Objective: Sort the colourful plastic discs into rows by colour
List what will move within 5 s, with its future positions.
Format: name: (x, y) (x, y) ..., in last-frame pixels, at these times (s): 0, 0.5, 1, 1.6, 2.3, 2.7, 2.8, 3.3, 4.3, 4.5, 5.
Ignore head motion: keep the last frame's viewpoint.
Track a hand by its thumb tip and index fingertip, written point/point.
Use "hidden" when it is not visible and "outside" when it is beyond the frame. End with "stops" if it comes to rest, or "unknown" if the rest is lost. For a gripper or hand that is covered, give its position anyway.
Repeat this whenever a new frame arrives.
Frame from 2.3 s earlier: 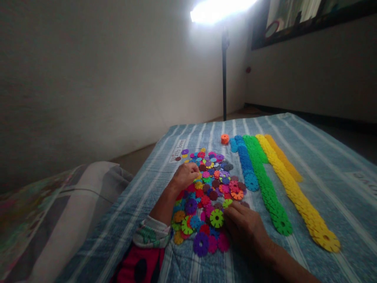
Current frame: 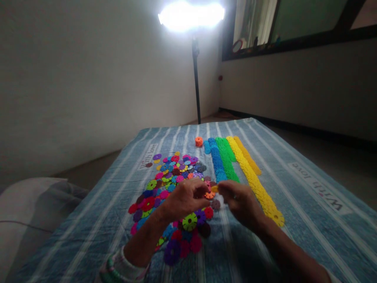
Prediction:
orange-yellow plastic disc: (214, 189) (260, 172) (260, 174) stops
left hand: (207, 200)/(205, 199) (196, 188)/(196, 190) (192, 186)/(192, 189) (181, 183)/(183, 183) (179, 184)/(182, 182) (175, 185)/(177, 186) (175, 183)/(176, 185) (174, 183)/(176, 185) (177, 184)/(180, 185) (178, 183)/(181, 186) (180, 183)/(183, 185)
right hand: (223, 188)/(220, 197) (262, 170)/(259, 174) (262, 171)/(259, 170) (215, 193)/(214, 201) (196, 212)/(195, 220) stops

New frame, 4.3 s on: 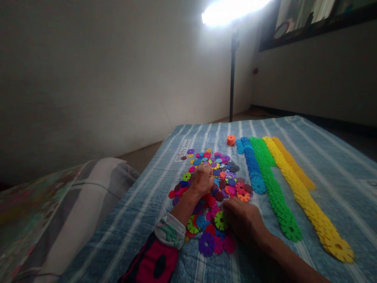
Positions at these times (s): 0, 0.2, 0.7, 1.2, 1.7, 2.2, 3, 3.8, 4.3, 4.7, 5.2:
left hand: (209, 177)/(212, 178) (209, 176)/(213, 179) (211, 176)/(214, 178) (211, 175)/(212, 178) (213, 175)/(215, 178) (216, 175)/(215, 178) (216, 177)/(217, 179) stops

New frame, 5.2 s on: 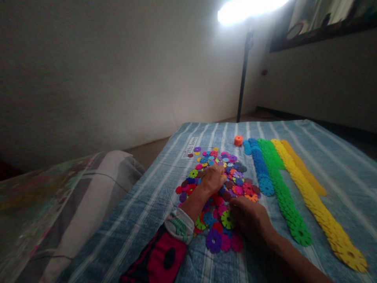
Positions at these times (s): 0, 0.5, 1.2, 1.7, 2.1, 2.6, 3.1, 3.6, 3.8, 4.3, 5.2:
orange-yellow plastic disc: hidden hidden (243, 188) (326, 182) (323, 191) (323, 194) (323, 198) stops
left hand: (223, 177)/(222, 177) (233, 183)/(226, 183) (249, 194)/(237, 189) (229, 176)/(228, 177) (230, 180)/(228, 177) (228, 181)/(226, 182) unknown
right hand: (236, 205)/(233, 212) (238, 196)/(236, 192) (242, 196)/(237, 192) (334, 189)/(315, 180) (318, 190)/(313, 186) (297, 188)/(295, 184) (226, 189)/(223, 191) (220, 191)/(222, 196) (221, 190)/(223, 197) (225, 183)/(222, 183) (214, 178)/(213, 178)

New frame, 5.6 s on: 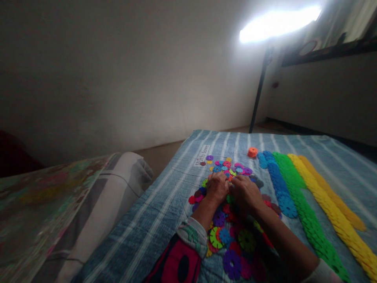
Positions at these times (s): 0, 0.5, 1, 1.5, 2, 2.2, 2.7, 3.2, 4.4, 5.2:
left hand: (226, 181)/(227, 183) (225, 180)/(226, 183) (224, 179)/(227, 183) (226, 180)/(227, 182) (223, 179)/(225, 181) (223, 179)/(223, 178) (221, 179)/(222, 179) (220, 175)/(220, 179) (220, 179)/(221, 180) (219, 179)/(221, 182)
right hand: (231, 186)/(230, 187) (231, 185)/(230, 187) (230, 185)/(229, 185) (232, 189)/(230, 190) (230, 191)/(228, 193) (230, 193)/(229, 197) (231, 197)/(231, 201) (231, 189)/(230, 191) unknown

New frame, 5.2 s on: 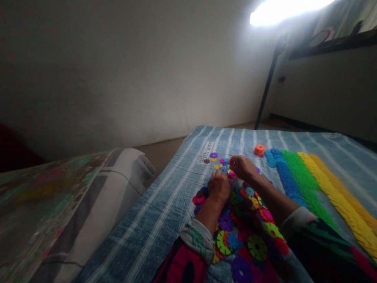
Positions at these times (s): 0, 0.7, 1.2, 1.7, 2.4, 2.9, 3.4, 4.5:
orange-yellow plastic disc: (234, 157) (233, 157) (233, 156) (273, 170) outside outside hidden outside
right hand: (233, 166)/(231, 166) (236, 157)/(233, 156) (235, 157)/(233, 156) (251, 167)/(252, 172) outside outside/(367, 217) (346, 212)/(332, 204) (263, 179)/(257, 180)

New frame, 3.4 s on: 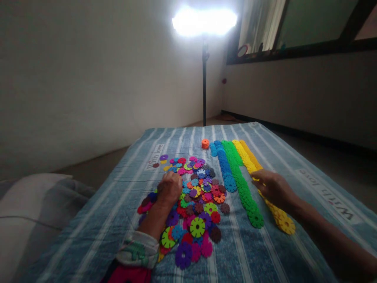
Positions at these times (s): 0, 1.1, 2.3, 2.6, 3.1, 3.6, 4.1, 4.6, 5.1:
right hand: (254, 182)/(248, 178) (206, 174)/(204, 176) (204, 176)/(203, 179) (203, 177)/(203, 180) (199, 179)/(202, 182) (188, 188)/(189, 191) (184, 204)/(185, 206) (181, 175)/(181, 177) (176, 170)/(177, 172)

